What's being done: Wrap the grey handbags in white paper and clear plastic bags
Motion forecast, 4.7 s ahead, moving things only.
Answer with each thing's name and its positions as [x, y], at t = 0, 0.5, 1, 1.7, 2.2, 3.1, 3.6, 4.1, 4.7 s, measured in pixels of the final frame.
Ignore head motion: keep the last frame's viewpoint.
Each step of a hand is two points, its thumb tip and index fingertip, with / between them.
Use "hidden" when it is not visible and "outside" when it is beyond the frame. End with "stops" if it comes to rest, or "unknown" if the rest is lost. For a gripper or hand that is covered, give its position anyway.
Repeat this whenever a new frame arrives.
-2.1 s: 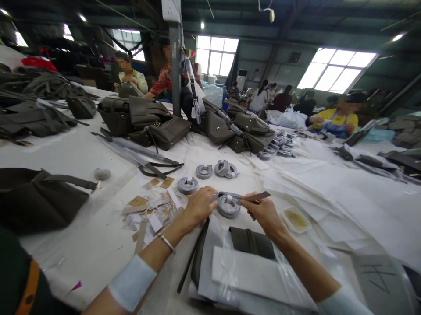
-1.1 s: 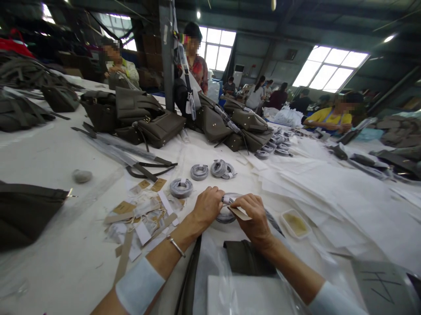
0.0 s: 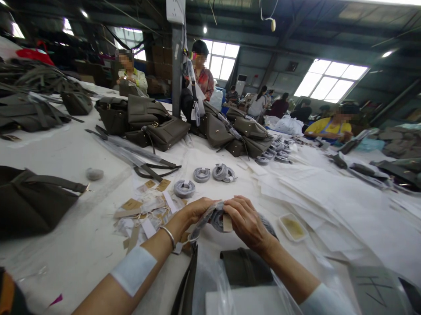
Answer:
coiled strap in plastic wrap: [219, 218] [218, 213] [226, 210] [234, 233] [226, 236] [227, 239] [226, 234] [227, 221] [228, 222]
left hand: [225, 200]/[224, 208] [222, 204]/[219, 206] [225, 203]/[226, 207] [231, 225]/[238, 226] [228, 249]/[227, 242] [222, 250]/[226, 247] [221, 244]/[226, 240] [223, 233]/[227, 229] [225, 233]/[228, 230]
right hand: [231, 214]/[221, 210] [230, 215]/[221, 216] [229, 212]/[226, 215] [234, 230]/[234, 230] [233, 239]/[228, 243] [236, 247]/[228, 251] [234, 241]/[227, 245] [228, 229]/[227, 236] [230, 235]/[230, 244]

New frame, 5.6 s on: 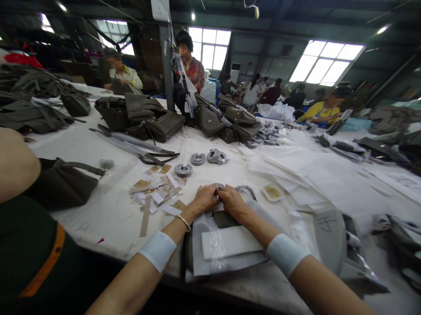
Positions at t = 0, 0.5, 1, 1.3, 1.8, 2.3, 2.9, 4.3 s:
coiled strap in plastic wrap: [219, 190] [227, 184] [225, 183] [224, 182] [222, 182] [221, 185] [222, 183] [211, 189]
left hand: [217, 199]/[219, 195] [223, 193]/[220, 187] unknown
right hand: [222, 198]/[218, 203] [347, 232]/[341, 228] [374, 264]/[364, 269] [379, 266]/[370, 267] [369, 298]/[360, 295] [226, 197]/[234, 178] [224, 192]/[236, 181] [270, 243]/[275, 259]

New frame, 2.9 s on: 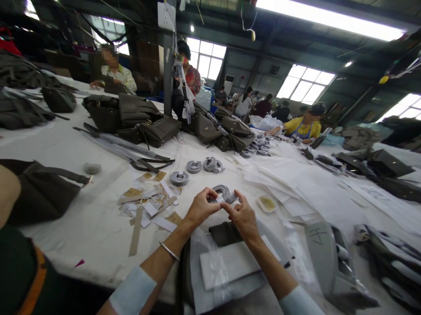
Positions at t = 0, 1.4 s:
coiled strap in plastic wrap: [221, 194] [208, 199]
left hand: [220, 206]/[216, 199] [207, 198]/[202, 191]
right hand: [224, 203]/[234, 192] [272, 259]/[276, 277]

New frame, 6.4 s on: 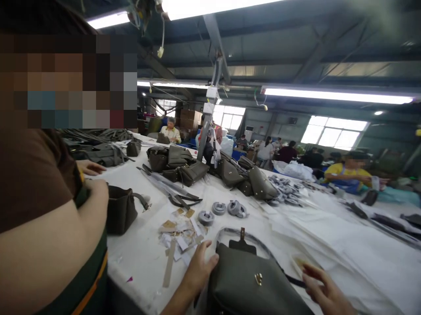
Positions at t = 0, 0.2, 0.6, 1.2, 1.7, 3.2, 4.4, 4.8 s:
grey handbag with gold clasp: [253, 282] [253, 285] [245, 281] [249, 299] [246, 307] outside stops
left hand: [219, 254]/[214, 243] [239, 307]/[237, 266] outside/[242, 283] outside/[246, 295] outside/[245, 305] outside/[232, 280] [175, 232]/[176, 225] [188, 218]/[184, 225]
right hand: [301, 274]/[299, 267] [284, 308]/[276, 273] outside/[254, 287] outside/[259, 304] outside/[258, 314] outside/[245, 294] outside/[233, 287] outside/[233, 286]

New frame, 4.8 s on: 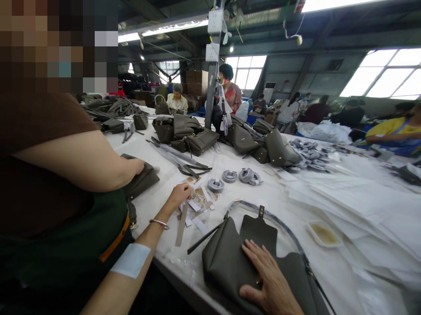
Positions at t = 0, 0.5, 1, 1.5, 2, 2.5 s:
white paper strip: [192, 191] [184, 168] [194, 188] [197, 196] [201, 194] hidden
left hand: [195, 188]/[191, 193] [183, 173]/[183, 179] [183, 188]/[186, 181] [182, 197]/[185, 196] [193, 203]/[189, 200] [194, 187]/[192, 191]

